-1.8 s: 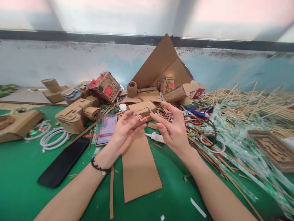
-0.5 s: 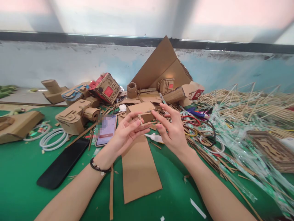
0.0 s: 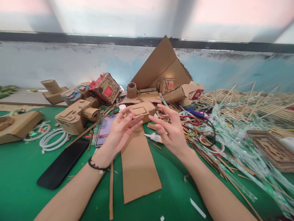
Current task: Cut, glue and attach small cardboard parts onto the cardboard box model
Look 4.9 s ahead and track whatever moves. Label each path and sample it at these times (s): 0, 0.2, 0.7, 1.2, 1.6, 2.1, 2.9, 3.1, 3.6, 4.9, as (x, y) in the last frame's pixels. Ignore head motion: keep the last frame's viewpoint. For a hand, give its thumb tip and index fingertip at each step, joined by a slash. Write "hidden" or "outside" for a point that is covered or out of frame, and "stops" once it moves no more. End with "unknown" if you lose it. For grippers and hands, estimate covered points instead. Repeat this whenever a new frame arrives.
small rectangular cardboard strip frame: (139, 112) (139, 112) (138, 112) (141, 116) (143, 120) (146, 124) (150, 120) (145, 123) stops
plain cardboard box model: (143, 112) (143, 112) (143, 112) (143, 112) (143, 112) (143, 112) (147, 121) (149, 124) stops
left hand: (134, 116)/(131, 109) (134, 115)/(129, 108) (134, 115)/(130, 109) (142, 120)/(136, 111) (149, 129)/(144, 115) (130, 114)/(126, 108) (134, 113)/(134, 108) (136, 114)/(138, 111) (135, 114)/(138, 112) (140, 120)/(139, 111)
right hand: (157, 124)/(150, 116) (170, 110)/(159, 110) (166, 112)/(166, 114) (150, 128)/(152, 113) (150, 132)/(141, 121) (151, 129)/(149, 114) (157, 125)/(162, 107) (153, 127)/(156, 109) (151, 129)/(151, 113) (153, 126)/(150, 120)

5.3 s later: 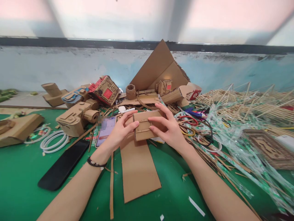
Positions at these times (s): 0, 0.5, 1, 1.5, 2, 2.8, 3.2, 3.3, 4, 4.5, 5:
small rectangular cardboard strip frame: (144, 126) (143, 126) (144, 125) (142, 126) (142, 126) (140, 123) (139, 121) (140, 121) (140, 120) (137, 118) (137, 119)
plain cardboard box model: (149, 125) (149, 124) (149, 124) (148, 124) (147, 124) (146, 122) (144, 121) stops
left hand: (139, 122)/(138, 112) (137, 120)/(138, 111) (141, 125)/(139, 111) (138, 120)/(138, 112) (140, 120)/(138, 113) (136, 117)/(134, 111) (135, 116)/(133, 111) (135, 115)/(133, 111) (134, 115)/(134, 112) stops
right hand: (152, 126)/(148, 121) (152, 126)/(149, 120) (153, 126)/(148, 119) (151, 129)/(144, 121) (145, 138)/(142, 119) (148, 131)/(143, 117) (153, 130)/(150, 112) (153, 130)/(151, 112) (148, 132)/(151, 113) (146, 133)/(146, 119) (145, 134)/(145, 121)

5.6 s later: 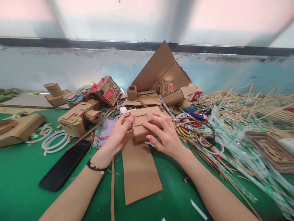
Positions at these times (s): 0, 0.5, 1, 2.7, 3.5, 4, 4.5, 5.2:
plain cardboard box model: (146, 123) (146, 123) (146, 123) (146, 119) (146, 120) (143, 117) stops
left hand: (136, 115)/(135, 114) (136, 116)/(135, 114) (138, 116)/(134, 113) (134, 115)/(131, 111) (133, 115)/(130, 110) (130, 113)/(128, 110) (132, 113)/(129, 110) (132, 114)/(128, 109)

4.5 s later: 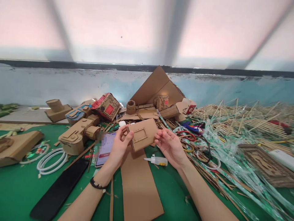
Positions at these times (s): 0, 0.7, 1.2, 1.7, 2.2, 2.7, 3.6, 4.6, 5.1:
plain cardboard box model: (144, 134) (142, 135) (142, 136) (140, 134) (140, 134) (142, 135) (137, 133) stops
left hand: (133, 131)/(130, 126) (134, 131)/(129, 125) (134, 132)/(129, 125) (136, 135)/(132, 125) (132, 134)/(131, 125) (136, 136)/(135, 128) (140, 140)/(140, 142) (148, 143)/(144, 135) (149, 145)/(146, 137)
right hand: (164, 133)/(163, 135) (160, 135)/(160, 135) (167, 128)/(165, 139) (166, 127)/(165, 134) (165, 127)/(166, 135) (161, 129)/(161, 134) (154, 144)/(153, 133) (162, 135)/(164, 136) (163, 133)/(157, 134)

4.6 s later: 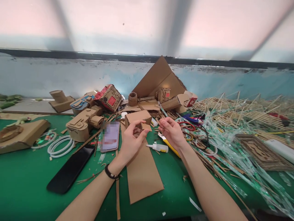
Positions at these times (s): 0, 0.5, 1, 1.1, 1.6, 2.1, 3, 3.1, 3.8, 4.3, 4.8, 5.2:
left hand: (149, 129)/(145, 123) (151, 131)/(147, 125) (141, 127)/(140, 123) (143, 127)/(141, 122) (142, 127)/(142, 129) (141, 128)/(141, 130) (131, 120)/(130, 120) (131, 120)/(130, 120) (144, 125)/(142, 128) stops
right hand: (163, 122)/(164, 124) (163, 120)/(158, 121) (170, 116)/(150, 119) (168, 117)/(147, 121) (163, 121)/(142, 124) (162, 122)/(141, 125) (173, 115)/(152, 118) (173, 115)/(152, 118) (160, 124)/(142, 123) (162, 121)/(141, 124) (166, 118)/(145, 122) (170, 116)/(149, 117)

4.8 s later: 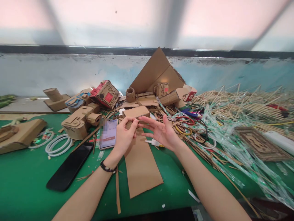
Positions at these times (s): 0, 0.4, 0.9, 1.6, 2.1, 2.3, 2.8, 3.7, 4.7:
left hand: (139, 120)/(137, 123) (140, 121)/(138, 124) (137, 119)/(140, 122) (143, 122)/(141, 125) (143, 122)/(142, 124) (143, 122)/(143, 123) (148, 127)/(150, 126) (145, 124)/(143, 124) (145, 125)/(145, 123)
right hand: (164, 113)/(142, 118) (168, 111)/(147, 113) (176, 108)/(156, 108) (161, 115)/(139, 120) (161, 115)/(140, 119) (163, 114)/(142, 118) (149, 124)/(145, 115) (147, 126)/(147, 114) (147, 127)/(145, 115)

